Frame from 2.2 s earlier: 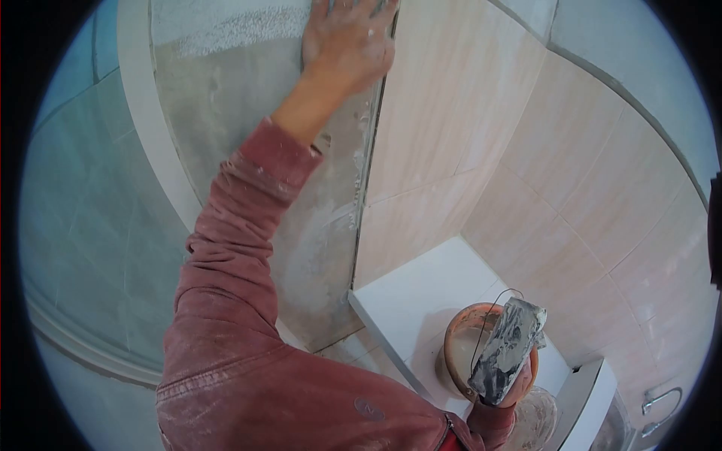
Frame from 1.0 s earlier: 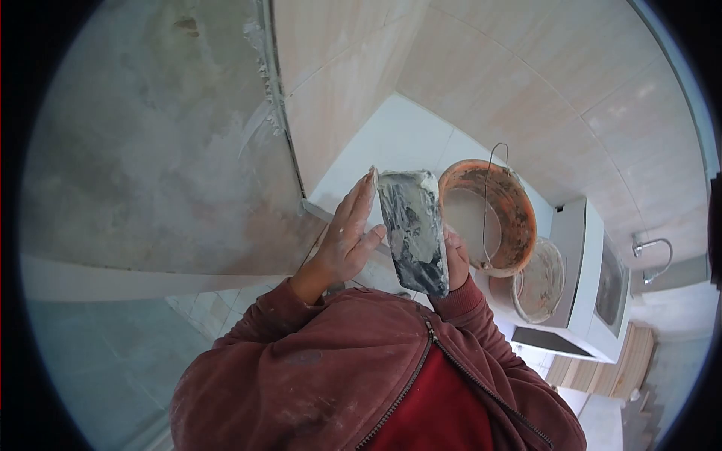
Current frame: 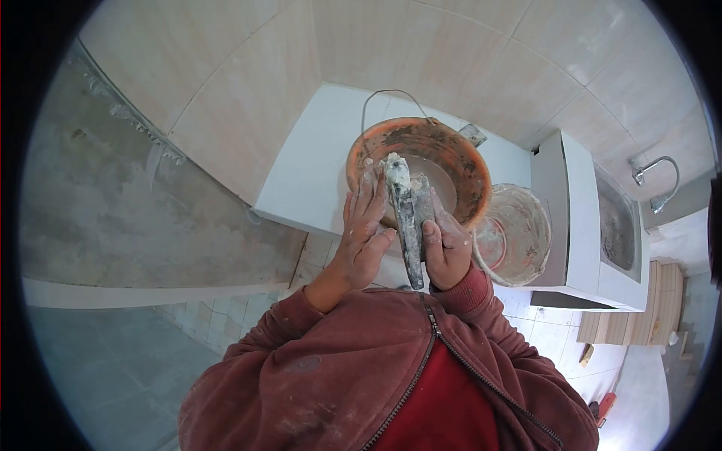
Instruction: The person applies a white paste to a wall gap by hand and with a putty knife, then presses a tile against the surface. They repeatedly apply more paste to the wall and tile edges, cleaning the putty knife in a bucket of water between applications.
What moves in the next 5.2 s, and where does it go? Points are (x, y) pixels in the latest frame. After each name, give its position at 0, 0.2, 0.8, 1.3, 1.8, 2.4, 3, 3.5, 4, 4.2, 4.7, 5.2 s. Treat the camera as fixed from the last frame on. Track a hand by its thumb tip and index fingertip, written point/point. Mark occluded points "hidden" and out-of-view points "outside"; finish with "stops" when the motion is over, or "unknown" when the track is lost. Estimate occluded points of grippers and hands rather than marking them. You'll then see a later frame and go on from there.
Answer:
paste-covered rectangular trowel: (406, 220) (435, 223) (445, 212) (402, 186) (387, 186) (428, 189) (434, 184) (423, 185) (430, 179) (420, 183) (376, 197) (365, 207)
left hand: (389, 238)/(383, 176) (420, 240)/(414, 181) (292, 232)/(284, 201) (226, 200)/(219, 188) (248, 203)/(232, 192) (233, 211)/(229, 197) (241, 216)/(208, 196) (240, 215)/(209, 192) (244, 216)/(212, 193) (238, 213)/(205, 192) (273, 237)/(265, 184) (310, 230)/(298, 172)
right hand: (428, 223)/(430, 191) (457, 230)/(465, 195) (459, 215)/(443, 213) (418, 182)/(410, 164) (404, 182)/(391, 177) (450, 188)/(433, 183) (453, 183)/(439, 177) (442, 183)/(430, 166) (447, 183)/(439, 155) (436, 187)/(431, 157) (396, 194)/(369, 174) (387, 203)/(359, 181)

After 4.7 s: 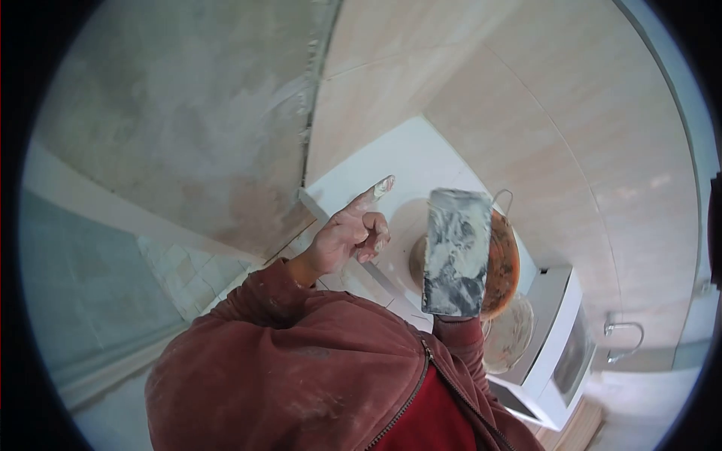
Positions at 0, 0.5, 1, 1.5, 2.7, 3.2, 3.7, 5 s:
left hand: (373, 233)/(384, 182) (388, 245)/(429, 199) (387, 259)/(415, 218) (403, 251)/(440, 217) (417, 262)/(449, 244) (323, 154)/(296, 117) (323, 172)/(312, 132) (340, 196)/(338, 166)
right hand: (474, 260)/(462, 233) (477, 265)/(466, 237) (477, 259)/(467, 234) (463, 266)/(453, 244) (470, 272)/(462, 248) (464, 268)/(457, 251) (456, 268)/(454, 248) (464, 265)/(456, 247)

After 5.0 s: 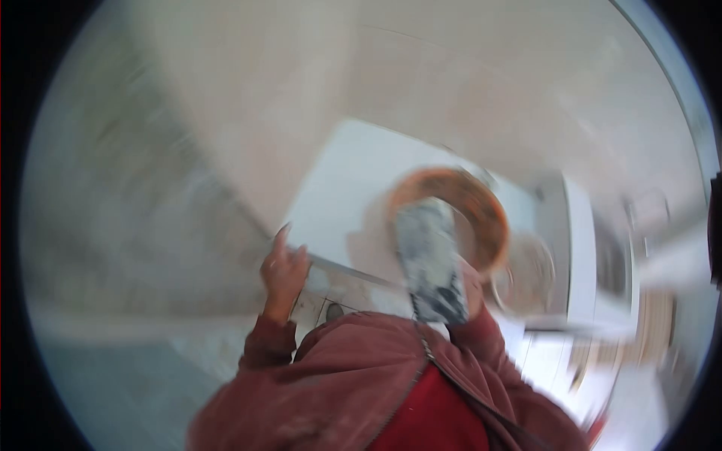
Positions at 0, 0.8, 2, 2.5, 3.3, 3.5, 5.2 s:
paste-covered rectangular trowel: (431, 260) (564, 372) (503, 216) (552, 285) (537, 284) (520, 268) (504, 269)
left hand: (302, 249)/(285, 224) (508, 229)/(494, 186) (365, 177)/(336, 140) (538, 203)/(541, 182) (550, 244)/(549, 236) (548, 244)/(549, 235) (534, 236)/(533, 227)
right hand: (441, 269)/(427, 251) (561, 381)/(565, 372) (516, 205)/(505, 206) (564, 287)/(553, 286) (547, 285)/(549, 280) (528, 266)/(529, 266) (504, 277)/(502, 267)

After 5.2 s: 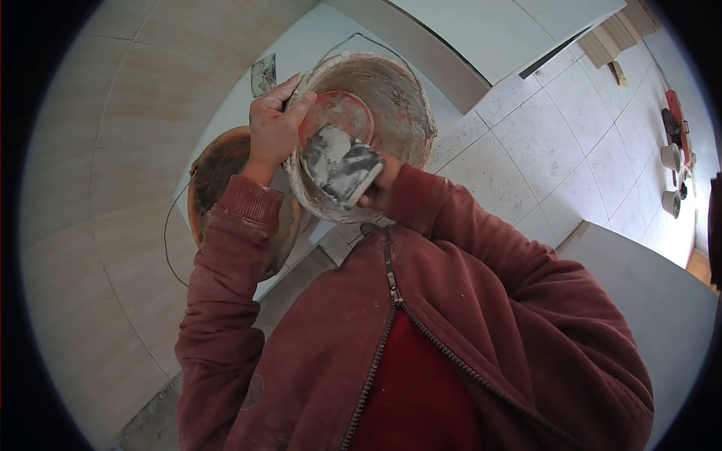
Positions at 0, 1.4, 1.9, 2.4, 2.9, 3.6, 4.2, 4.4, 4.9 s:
paste-covered rectangular trowel: (342, 165) (356, 117) (339, 117) (335, 145) (330, 167) (356, 133) (342, 155) (336, 130) (347, 160)
bucket coated in white paste: (361, 133) (356, 132) (355, 136) (353, 140) (361, 146) (355, 147) (365, 146) (365, 150) (374, 155)
left hand: (312, 95)/(307, 80) (297, 93)/(295, 86) (296, 82)/(304, 81) (310, 84)/(313, 82) (328, 82)/(330, 77) (315, 78)/(321, 76) (319, 77)/(325, 76) (326, 77)/(332, 76) (341, 80)/(343, 75)
right hand: (351, 173)/(338, 165) (358, 102)/(353, 113) (338, 102)/(342, 101) (332, 128)/(342, 119) (327, 149)/(334, 134) (338, 117)/(353, 113) (335, 135)/(347, 134) (328, 117)/(341, 116) (352, 176)/(357, 170)

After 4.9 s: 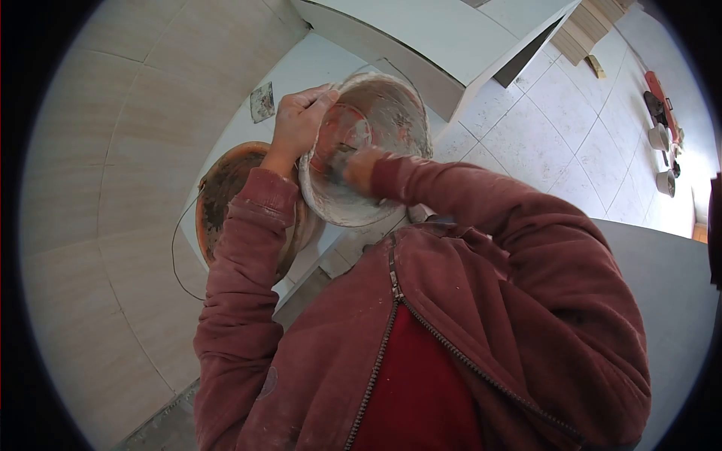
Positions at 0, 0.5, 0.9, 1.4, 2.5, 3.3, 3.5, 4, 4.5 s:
paste-covered rectangular trowel: (344, 169) (368, 148) (352, 180) (380, 148) (405, 210) (448, 177) (436, 161) (415, 191) (418, 166)
bucket coated in white paste: (365, 149) (372, 145) (371, 146) (355, 144) (363, 117) (373, 120) (373, 129) (381, 130) (388, 144)
left hand: (333, 92)/(335, 89) (350, 86)/(348, 86) (343, 88)/(344, 85) (311, 91)/(318, 90) (321, 62)/(326, 56) (323, 67)/(318, 66) (330, 72)/(326, 74) (344, 70)/(336, 69) (357, 87)/(348, 82)
right hand: (349, 183)/(353, 178) (359, 142)/(372, 137) (351, 155)/(356, 147) (384, 134)/(371, 134) (422, 218)/(411, 182) (460, 169)/(456, 143) (441, 147)/(438, 139) (432, 184)/(423, 184) (415, 150)/(425, 158)

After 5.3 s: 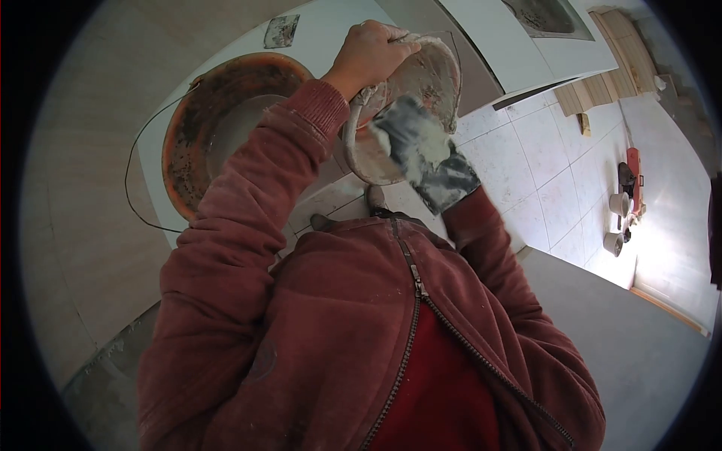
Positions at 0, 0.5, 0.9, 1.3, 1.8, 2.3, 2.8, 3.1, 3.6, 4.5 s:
paste-covered rectangular trowel: (425, 154) (439, 164) (413, 179) (415, 167) (478, 119) (470, 69) (484, 81) (489, 86) (488, 112) (479, 82)
bucket coated in white paste: (400, 109) (402, 112) (403, 114) (400, 107) (371, 81) (531, 68) stops
right hand: (409, 150)/(396, 128) (453, 155)/(444, 162) (421, 167)/(418, 183) (420, 174)/(412, 167) (507, 123)/(490, 108) (488, 79)/(458, 72) (449, 93)/(439, 42) (480, 78)/(444, 31) (473, 145)/(431, 100) (508, 108)/(469, 65)

